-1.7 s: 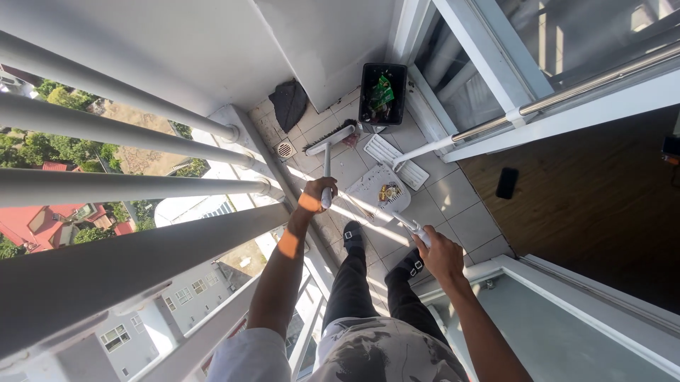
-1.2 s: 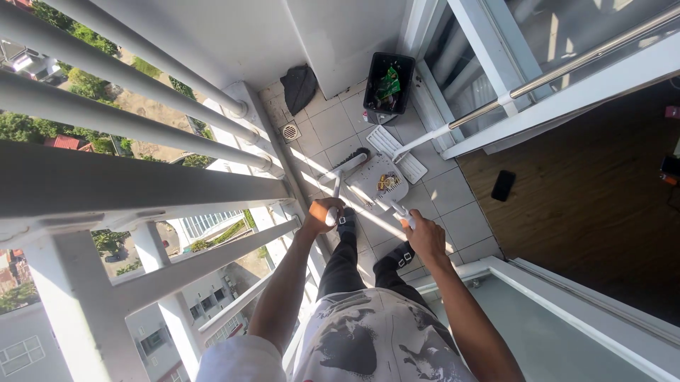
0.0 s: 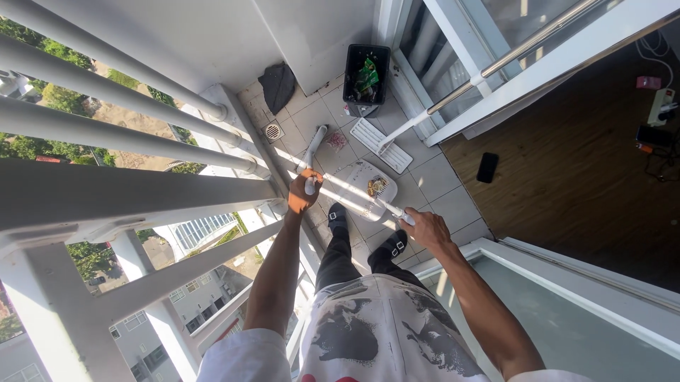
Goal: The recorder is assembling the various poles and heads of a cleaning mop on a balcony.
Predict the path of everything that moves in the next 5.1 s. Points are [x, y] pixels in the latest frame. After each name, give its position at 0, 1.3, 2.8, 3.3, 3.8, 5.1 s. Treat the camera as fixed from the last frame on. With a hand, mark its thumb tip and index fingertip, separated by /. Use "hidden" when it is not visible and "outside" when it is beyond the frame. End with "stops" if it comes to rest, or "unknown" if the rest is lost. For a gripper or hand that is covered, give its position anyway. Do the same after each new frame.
white long-handled broom: [311, 159] [331, 197] [367, 212] [364, 203] [353, 183] [351, 190]
white long-handled dustpan: [376, 195] [376, 191] [410, 208] stops
left hand: [320, 180]/[319, 175] [318, 204]/[319, 203] [359, 219]/[361, 216] [350, 203]/[353, 200] [355, 189]/[359, 187] [356, 207]/[356, 203]
right hand: [400, 222]/[406, 212] [401, 206]/[406, 196] [438, 229]/[442, 218] [448, 234]/[453, 224] [439, 230]/[441, 218] [440, 231]/[446, 221]

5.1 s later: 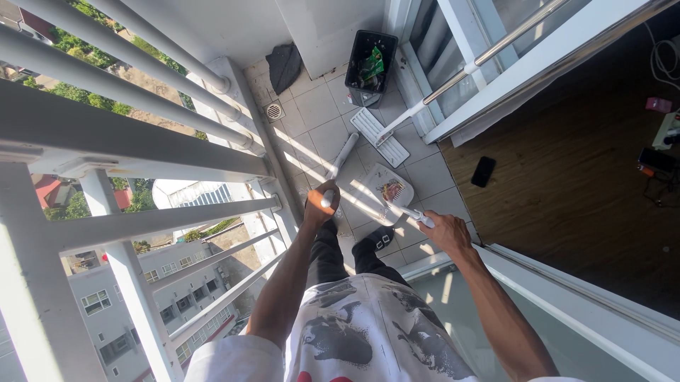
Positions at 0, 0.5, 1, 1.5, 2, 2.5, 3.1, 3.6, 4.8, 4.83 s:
white long-handled broom: [334, 175] [332, 179] [335, 193] [360, 223] [357, 195] [369, 217] [362, 233] [332, 199] [432, 235] [433, 237]
white long-handled dustpan: [391, 198] [387, 205] [377, 207] [400, 217] [412, 223] [404, 219] [400, 226] [396, 215] [456, 224] [456, 225]
left hand: [337, 192]/[337, 188] [335, 201]/[335, 197] [334, 215]/[336, 212] [354, 238]/[357, 236] [349, 209]/[354, 203] [372, 241]/[371, 240] [353, 248]/[356, 245] [334, 209]/[335, 204] [443, 264]/[444, 258] [443, 264]/[445, 258]
right hand: [418, 226]/[426, 216] [419, 236]/[427, 227] [402, 237]/[410, 228] [424, 242]/[432, 235] [434, 247]/[440, 240] [427, 245]/[435, 237] [426, 246]/[432, 237] [419, 240]/[426, 233] [474, 256]/[475, 246] [474, 257]/[475, 246]

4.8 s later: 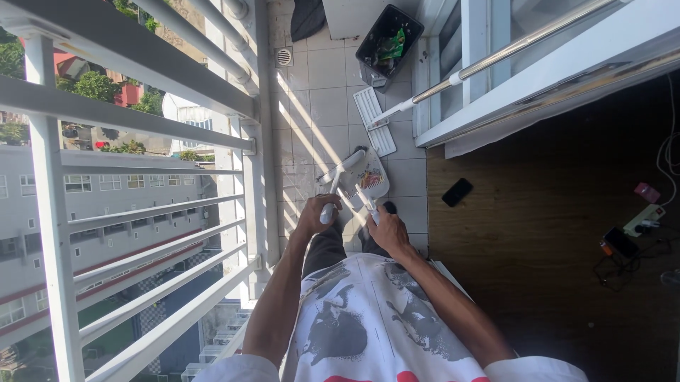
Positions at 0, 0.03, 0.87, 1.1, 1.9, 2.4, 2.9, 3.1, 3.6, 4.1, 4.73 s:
white long-handled broom: [336, 181] [336, 183] [311, 179] [290, 147] [266, 87] [293, 124] [292, 112] [275, 81] outside outside outside
white long-handled dustpan: [365, 183] [365, 184] [349, 182] [332, 163] [306, 115] [317, 117] [321, 112] [302, 89] [275, 25] outside [271, 4]
left hand: [335, 212]/[338, 207] [335, 211]/[339, 206] [314, 195]/[319, 189] [291, 172]/[297, 165] [287, 111]/[283, 109] [307, 168]/[302, 160] [298, 143]/[298, 136] [284, 102]/[287, 98] [253, 1]/outside outside outside
right hand: [369, 217]/[375, 211] [368, 218]/[375, 211] [355, 218]/[363, 209] [340, 199]/[348, 190] [313, 136]/[322, 137] [324, 128]/[331, 130] [325, 123]/[332, 127] [307, 106]/[317, 104] [282, 37]/[287, 44] [284, 16]/[289, 23] [261, 33]/[274, 34]

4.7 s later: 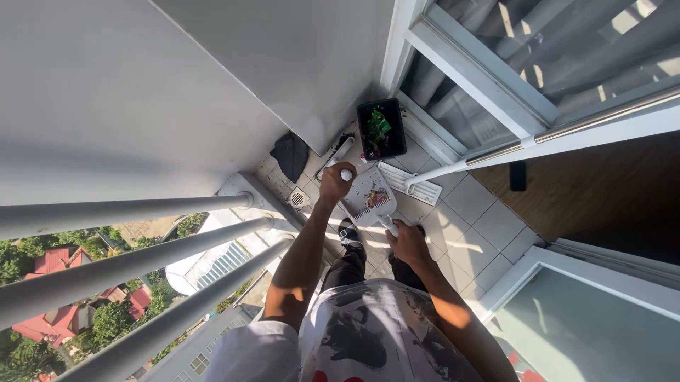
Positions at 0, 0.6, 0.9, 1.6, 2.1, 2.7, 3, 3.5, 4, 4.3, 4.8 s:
white long-handled broom: [340, 164] [346, 175] [346, 160] [351, 167] [356, 195] [359, 187] [363, 204] [360, 207] [366, 203] [373, 208] [359, 191]
white long-handled dustpan: [373, 202] [375, 202] [380, 203] [385, 203] [384, 207] [385, 208] [386, 208] [384, 210] [386, 210] stops
left hand: [352, 174]/[355, 172] [352, 188]/[354, 187] [354, 179]/[357, 177] [357, 196]/[362, 192] [363, 219]/[369, 217] [366, 207]/[371, 203] [369, 228]/[375, 223] [366, 215]/[369, 213] [373, 228]/[377, 225] [370, 219]/[376, 217] [365, 194]/[371, 193]
right hand: [386, 231]/[392, 221] [388, 227]/[391, 225] [390, 232]/[395, 228] [390, 237]/[391, 233] [386, 242]/[388, 241] [386, 240]/[388, 236] [386, 238]/[388, 233] [386, 238]/[388, 234] [387, 238]/[390, 231] [388, 238]/[392, 231] [408, 234]/[408, 227]

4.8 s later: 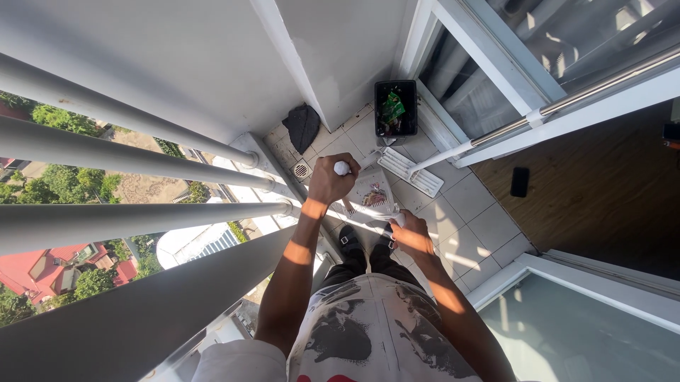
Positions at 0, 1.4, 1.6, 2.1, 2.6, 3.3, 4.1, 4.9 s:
white long-handled broom: [346, 167] [328, 94] [343, 91] [357, 86] [356, 75] [352, 79] [338, 67] [342, 126]
white long-handled dustpan: [374, 199] [430, 138] [430, 120] [426, 114] [423, 104] [416, 113] [438, 108] [438, 102]
left hand: [352, 170]/[357, 170] [297, 97]/[274, 92] [315, 96]/[299, 88] [349, 76]/[356, 74] [348, 61]/[352, 59] [358, 70]/[362, 74] [364, 62]/[372, 60] [364, 109]/[368, 109]
right hand: [390, 220]/[393, 214] [514, 81]/[524, 78] [497, 75]/[506, 75] [473, 67]/[493, 38] [497, 38]/[506, 10] [459, 55]/[458, 51] [462, 44]/[465, 33] [507, 20]/[509, 13]

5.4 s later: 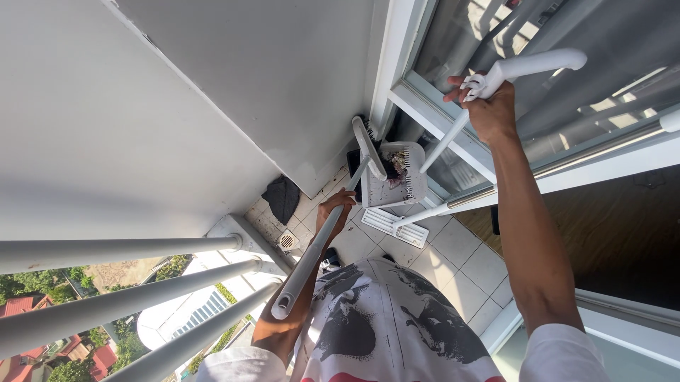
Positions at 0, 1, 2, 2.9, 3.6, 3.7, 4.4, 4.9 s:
white long-handled broom: [338, 210] [339, 202] [350, 205] [353, 199] [348, 179] [349, 177] [340, 186] [317, 197]
white long-handled dustpan: [412, 174] [409, 179] [409, 179] [417, 170] [400, 174] [396, 173] [369, 167] [370, 167]
left hand: [350, 202]/[355, 203] [355, 186]/[356, 188] [368, 191]/[371, 191] [362, 198]/[368, 191] [357, 178]/[363, 164] [356, 183]/[357, 165] [345, 185]/[350, 181] [328, 190]/[330, 190]
right hand: [463, 100]/[465, 98] [432, 116]/[432, 111] [434, 122]/[436, 117] [429, 131]/[423, 117] [416, 135]/[410, 138] [405, 136]/[399, 137] [363, 161]/[358, 163] [363, 166]/[359, 166]

